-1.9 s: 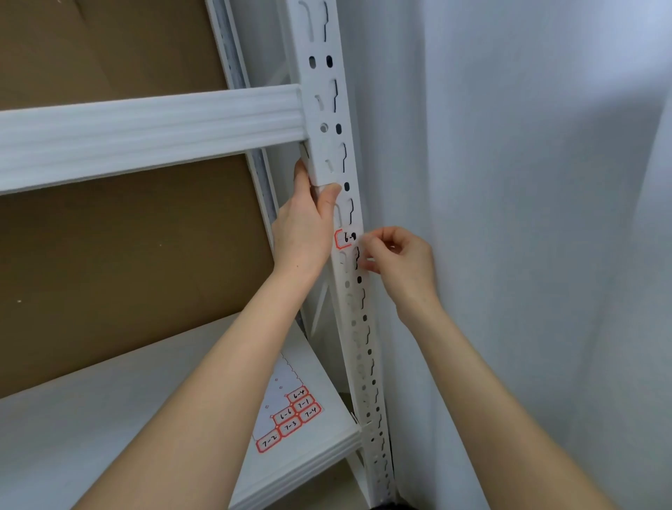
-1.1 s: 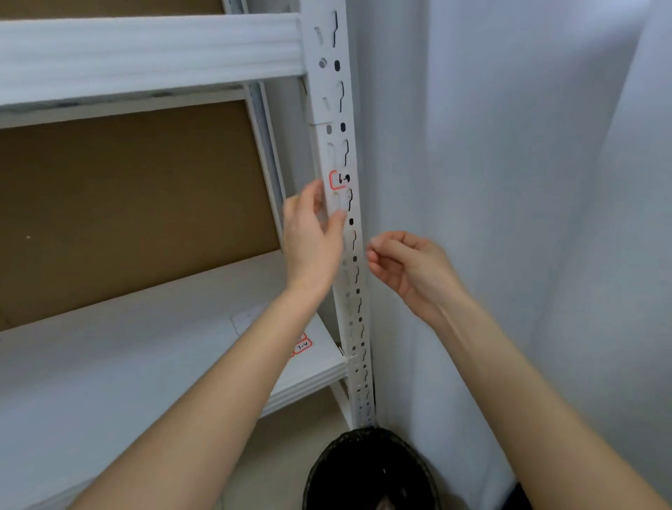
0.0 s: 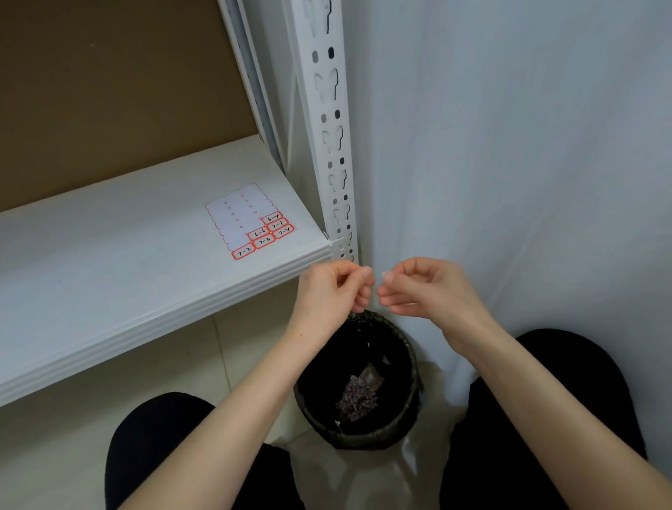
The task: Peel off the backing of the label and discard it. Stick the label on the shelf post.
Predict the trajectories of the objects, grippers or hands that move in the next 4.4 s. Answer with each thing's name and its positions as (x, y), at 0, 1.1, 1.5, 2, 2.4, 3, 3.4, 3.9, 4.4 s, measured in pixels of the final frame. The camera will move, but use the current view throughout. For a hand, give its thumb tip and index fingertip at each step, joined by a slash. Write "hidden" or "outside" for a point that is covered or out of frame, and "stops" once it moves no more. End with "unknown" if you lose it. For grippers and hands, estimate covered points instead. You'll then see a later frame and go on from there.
left hand: (365, 270)/(373, 282) (366, 314)/(361, 308) (354, 309)/(359, 309) (338, 217)/(344, 229) (299, 10)/outside outside outside outside outside
right hand: (381, 276)/(386, 281) (379, 290)/(375, 292) (378, 294)/(371, 294) (365, 230)/(367, 227) (350, 17)/outside (322, 5)/outside outside outside outside

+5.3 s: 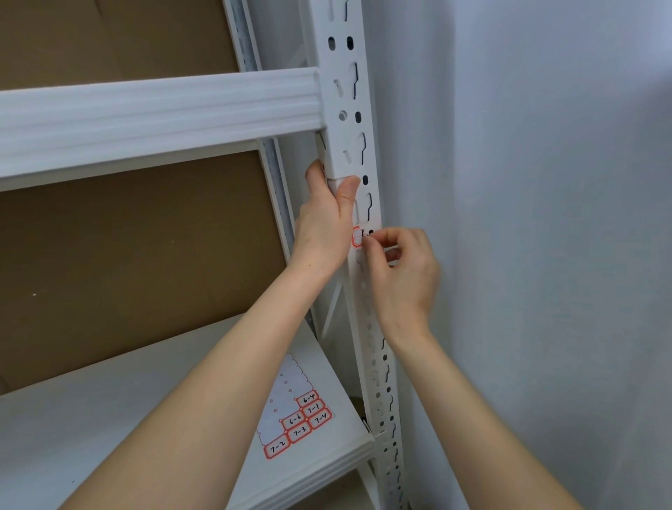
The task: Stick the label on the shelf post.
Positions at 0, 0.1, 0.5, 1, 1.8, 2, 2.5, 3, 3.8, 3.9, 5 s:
small scrap of label paper: hidden hidden hidden (374, 245) (372, 232) (369, 227) (356, 201) hidden hidden hidden hidden
left hand: (349, 171)/(331, 160) (350, 171)/(332, 158) (349, 172)/(330, 159) (350, 172)/(330, 157) (347, 210)/(340, 202) (362, 225)/(372, 224) (350, 202)/(355, 202) (353, 183)/(346, 189) (350, 184)/(346, 190) stops
right hand: (367, 236)/(371, 241) (369, 234)/(370, 241) (368, 233)/(369, 243) (379, 245)/(375, 253) (374, 233)/(368, 239) (370, 230)/(367, 234) (384, 232)/(387, 221) (361, 241)/(360, 227) (363, 238)/(358, 242) (363, 243)/(360, 237) (364, 243)/(365, 229)

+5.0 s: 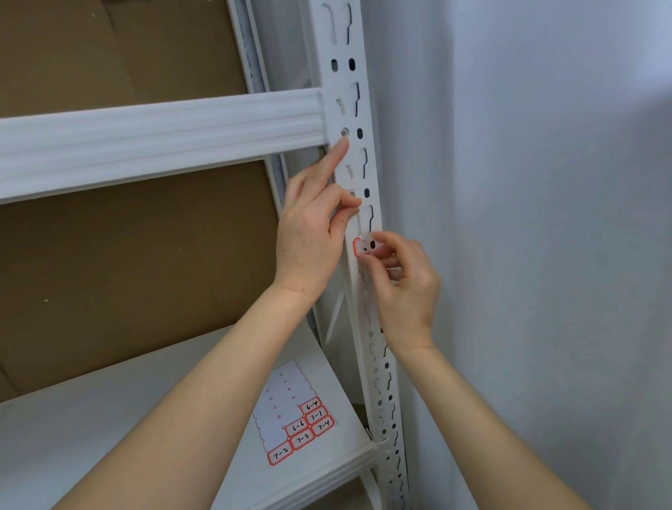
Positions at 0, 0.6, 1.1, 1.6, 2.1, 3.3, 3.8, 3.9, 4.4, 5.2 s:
left hand: (353, 201)/(350, 207) (353, 203)/(350, 208) (351, 203)/(349, 210) (352, 203)/(349, 210) (353, 203)/(349, 210) (353, 205)/(350, 213) (353, 205)/(349, 214) (355, 204)/(349, 215) stops
right hand: (366, 253)/(367, 239) (365, 246)/(365, 245) (374, 246)/(372, 247) (378, 261)/(381, 259) (372, 244)/(372, 245) (364, 243)/(363, 246) (360, 241)/(360, 240) (359, 239)/(359, 240) (353, 233)/(357, 241) (362, 243)/(359, 250)

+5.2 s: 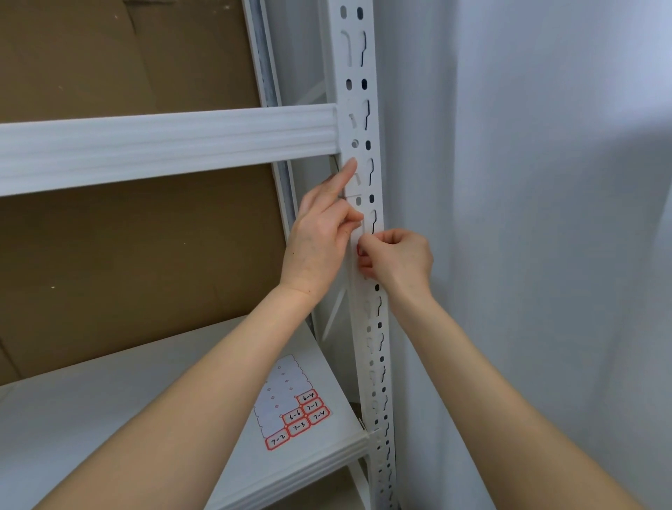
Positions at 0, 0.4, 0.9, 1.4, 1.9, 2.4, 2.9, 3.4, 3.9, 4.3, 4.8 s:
left hand: (356, 216)/(354, 224) (343, 224)/(347, 226) (352, 212)/(356, 211) (352, 212)/(357, 211) (351, 212)/(357, 211) (350, 211)/(356, 210) (351, 211)/(357, 209) (351, 212)/(357, 209) (351, 212)/(357, 210) (350, 216)/(356, 213) (351, 219)/(356, 216)
right hand: (365, 244)/(362, 251) (361, 239)/(366, 247) (361, 242)/(366, 246) (365, 242)/(364, 247) (365, 245)/(363, 247) (361, 237)/(362, 248) (367, 243)/(365, 244) (367, 242)/(366, 249) (380, 244)/(378, 251) (382, 254)/(375, 257) (371, 240)/(371, 244)

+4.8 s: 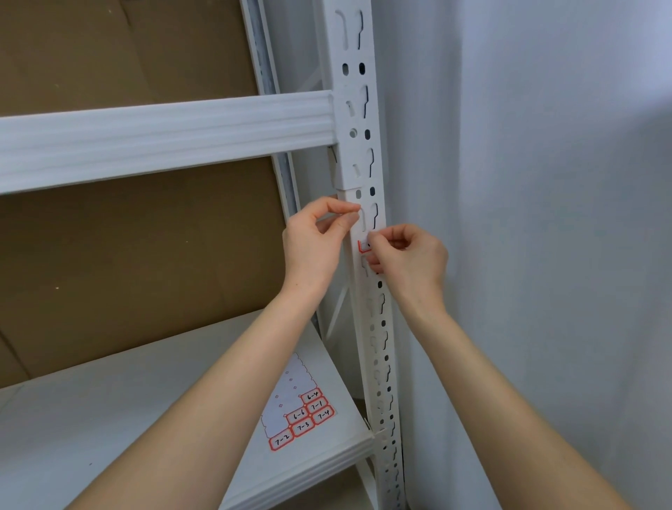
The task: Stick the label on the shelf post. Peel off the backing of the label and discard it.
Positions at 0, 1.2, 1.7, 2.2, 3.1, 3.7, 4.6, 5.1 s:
small scrap of label paper: hidden hidden hidden (380, 273) (413, 443) (409, 506) outside outside
left hand: (351, 213)/(356, 209) (351, 213)/(356, 210) (351, 215)/(357, 210) (369, 276)/(381, 266) (405, 437)/(411, 448) (401, 506)/(410, 505) outside outside
right hand: (373, 234)/(372, 238) (380, 240)/(376, 242) (385, 265)/(379, 261) (380, 284)/(380, 290) (415, 446)/(407, 432) outside/(408, 507) outside outside

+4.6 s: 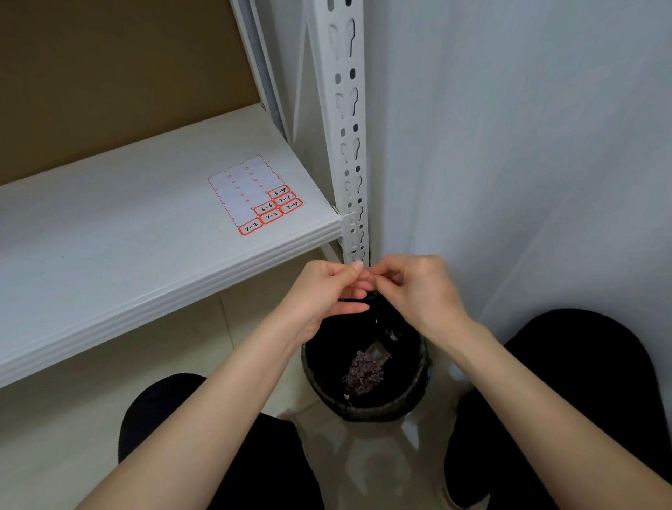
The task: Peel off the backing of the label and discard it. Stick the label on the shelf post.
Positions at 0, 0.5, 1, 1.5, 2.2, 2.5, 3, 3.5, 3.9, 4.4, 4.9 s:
small scrap of label paper: (371, 278) (372, 290) (370, 289) (384, 232) (373, 61) (361, 26) outside hidden hidden hidden hidden
left hand: (362, 263)/(373, 278) (354, 266)/(366, 267) (348, 251)/(356, 270) (373, 238)/(386, 224) (368, 61)/(374, 50) (354, 25)/(362, 41) outside (383, 149)/(367, 167) outside outside outside
right hand: (370, 276)/(367, 276) (377, 287)/(373, 287) (373, 286)/(374, 282) (386, 221)/(381, 233) (370, 70)/(354, 68) (364, 20)/(346, 23) outside outside outside outside outside

